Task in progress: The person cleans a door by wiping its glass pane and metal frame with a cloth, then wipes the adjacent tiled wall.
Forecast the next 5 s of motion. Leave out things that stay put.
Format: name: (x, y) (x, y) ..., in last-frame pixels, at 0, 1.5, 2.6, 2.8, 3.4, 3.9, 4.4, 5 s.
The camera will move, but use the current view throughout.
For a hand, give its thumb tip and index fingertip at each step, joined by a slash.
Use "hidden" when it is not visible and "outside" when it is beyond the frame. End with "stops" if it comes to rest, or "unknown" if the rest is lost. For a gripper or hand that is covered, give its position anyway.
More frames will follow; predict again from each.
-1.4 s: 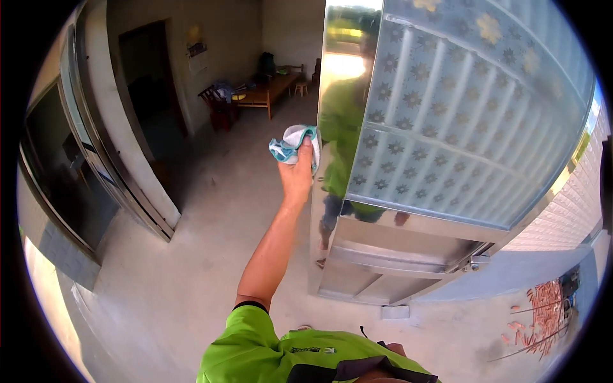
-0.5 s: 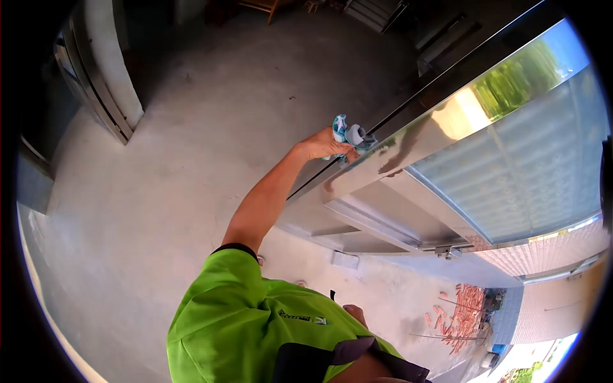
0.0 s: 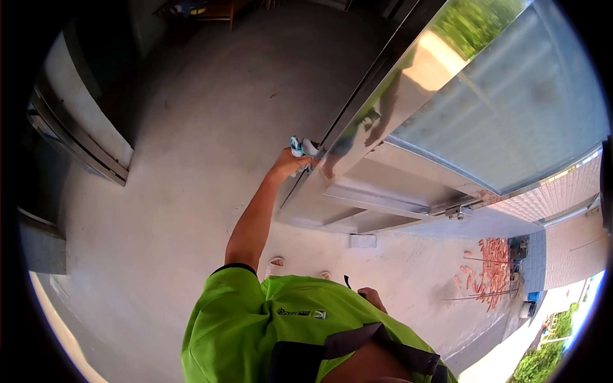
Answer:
teal and white patterned cloth: (303, 150) (315, 174) (476, 205) (461, 170) (472, 178) (506, 207) (506, 199) (550, 188)
left hand: (313, 158)/(311, 159) (327, 179)/(319, 168) (339, 247)/(344, 211) (321, 243)/(320, 210) (330, 238)/(329, 213) (332, 240)/(327, 222) (351, 240)/(348, 223) (345, 242)/(341, 224)
right hand: (356, 296)/(357, 296) (356, 303)/(358, 297) (464, 208)/(468, 201) (444, 172)/(455, 168) (472, 189)/(478, 180) (500, 201)/(501, 199) (497, 203)/(499, 201) (543, 178)/(549, 182)

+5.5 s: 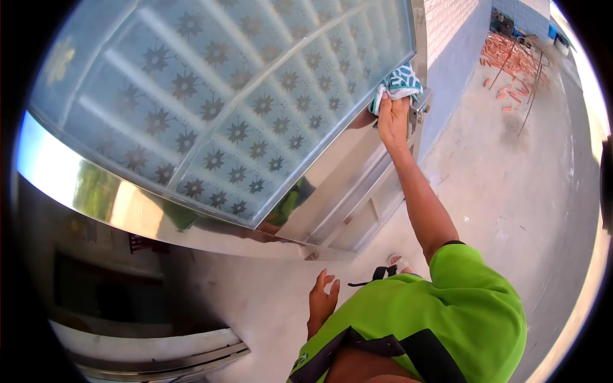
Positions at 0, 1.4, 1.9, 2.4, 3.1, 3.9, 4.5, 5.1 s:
teal and white patterned cloth: (398, 88) (315, 231) (384, 160) (382, 124) (399, 115) (310, 232) (296, 270) (269, 289)
left hand: (338, 283)/(325, 270) (304, 324)/(296, 312) (317, 313)/(307, 304) unknown
right hand: (384, 96)/(385, 86) (316, 240)/(313, 234) (382, 170)/(383, 164) (367, 132)/(369, 124) (387, 114)/(387, 110) (307, 247)/(304, 238) (301, 256)/(300, 248) (279, 307)/(263, 292)

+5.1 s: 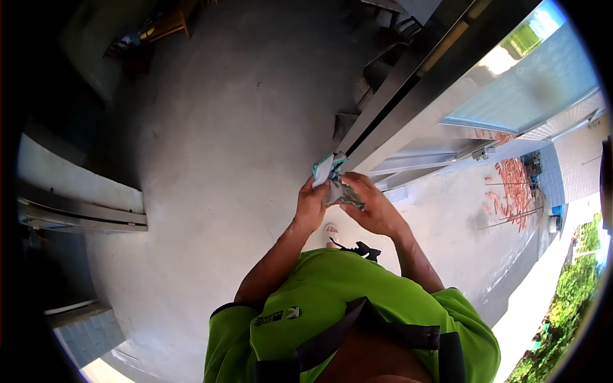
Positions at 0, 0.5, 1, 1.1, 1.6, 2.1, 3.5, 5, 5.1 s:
teal and white patterned cloth: (332, 179) (333, 159) (360, 119) (362, 115) (346, 125) (365, 106) (467, 8) (341, 182) (339, 182)
left hand: (326, 181)/(327, 169) (339, 165)/(341, 166) (368, 131)/(366, 145) (365, 116)/(367, 128) (345, 135)/(347, 143) (368, 108)/(373, 120) (494, 52)/(497, 37) (330, 172)/(330, 169) (328, 171)/(328, 168)
right hand: (347, 206)/(346, 178) (527, 77)/(544, 60) (517, 64)/(534, 43) (519, 66)/(535, 44) (519, 69)/(537, 64) (498, 62)/(521, 55) (525, 69)/(540, 59) (418, 255)/(419, 248) (415, 264)/(415, 259)

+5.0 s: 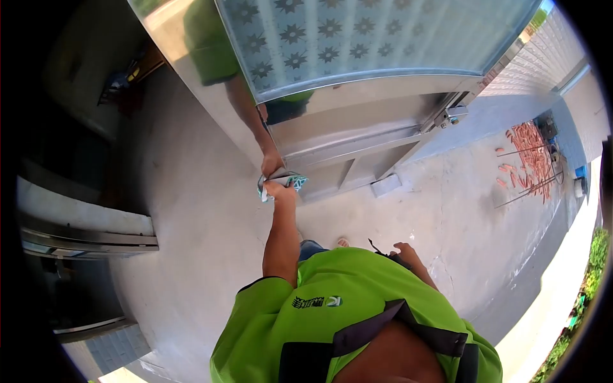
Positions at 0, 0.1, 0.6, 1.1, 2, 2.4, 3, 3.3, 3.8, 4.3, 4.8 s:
teal and white patterned cloth: (283, 184) (284, 184) (383, 181) (412, 155) (415, 137) (419, 135) (431, 155) (432, 145) (429, 151) (440, 141) (420, 138)
left hand: (265, 176)/(272, 172) (266, 175)/(272, 171) (375, 210)/(372, 205) (283, 213)/(282, 200) (262, 230)/(262, 231) (292, 218)/(292, 220) (301, 214)/(300, 217) (295, 215)/(296, 215) (298, 209)/(300, 206) (301, 206)/(305, 207) (332, 204)/(330, 205)
right hand: (391, 253)/(393, 244) (394, 263)/(395, 256) (389, 200)/(378, 195) (400, 148)/(398, 146) (401, 132)/(409, 130) (409, 136)/(413, 135) (428, 148)/(427, 145) (422, 135)/(418, 137) (421, 148)/(420, 145) (439, 133)/(436, 133) (408, 131)/(412, 124)

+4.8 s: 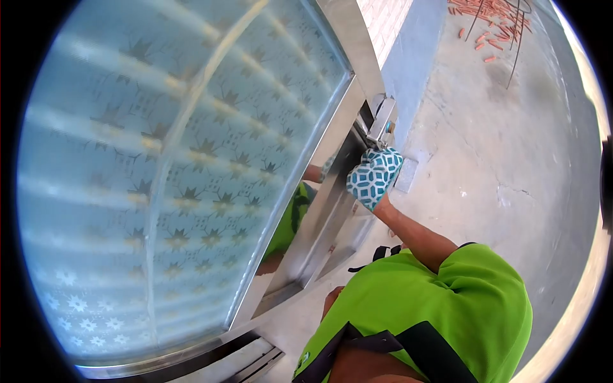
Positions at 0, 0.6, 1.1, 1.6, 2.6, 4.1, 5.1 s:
teal and white patterned cloth: (374, 175) (353, 179) (404, 190) (386, 114) (404, 120) (397, 78) hidden
left hand: (348, 293)/(350, 291) (355, 304)/(358, 300) (360, 316)/(359, 311) (363, 299)/(365, 297) (390, 274)/(388, 272) (394, 277)/(393, 274) (387, 258)/(386, 257)
right hand: (356, 181)/(354, 171) (341, 189)/(338, 179) (385, 191)/(389, 186) (386, 110)/(381, 100) (394, 115)/(389, 112) (392, 85)/(383, 77) unknown

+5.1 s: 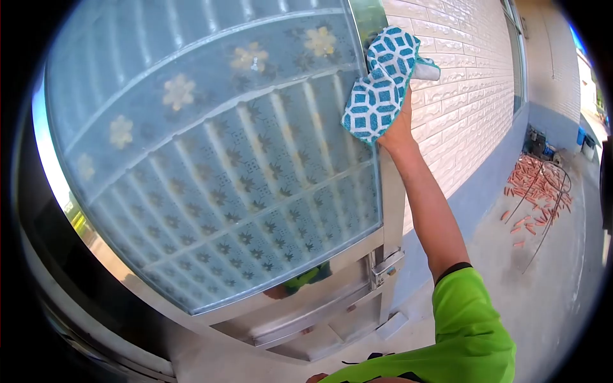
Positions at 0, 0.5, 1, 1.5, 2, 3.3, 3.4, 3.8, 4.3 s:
teal and white patterned cloth: (385, 84) (373, 36) (373, 125) (192, 195) (150, 80) (99, 198) (96, 163) (135, 70) (184, 297)
left hand: (335, 364)/(335, 364) (334, 365)/(334, 365) (331, 370)/(330, 370) (330, 373)/(331, 373) (310, 364)/(313, 365) outside outside outside (281, 374)/(282, 369)
right hand: (359, 104)/(378, 74) (348, 47)/(371, 20) (346, 149)/(359, 115) (187, 221)/(167, 195) (154, 92)/(130, 66) (109, 198)/(86, 186) (102, 160)/(78, 147) (123, 72)/(122, 46) (194, 295)/(176, 292)

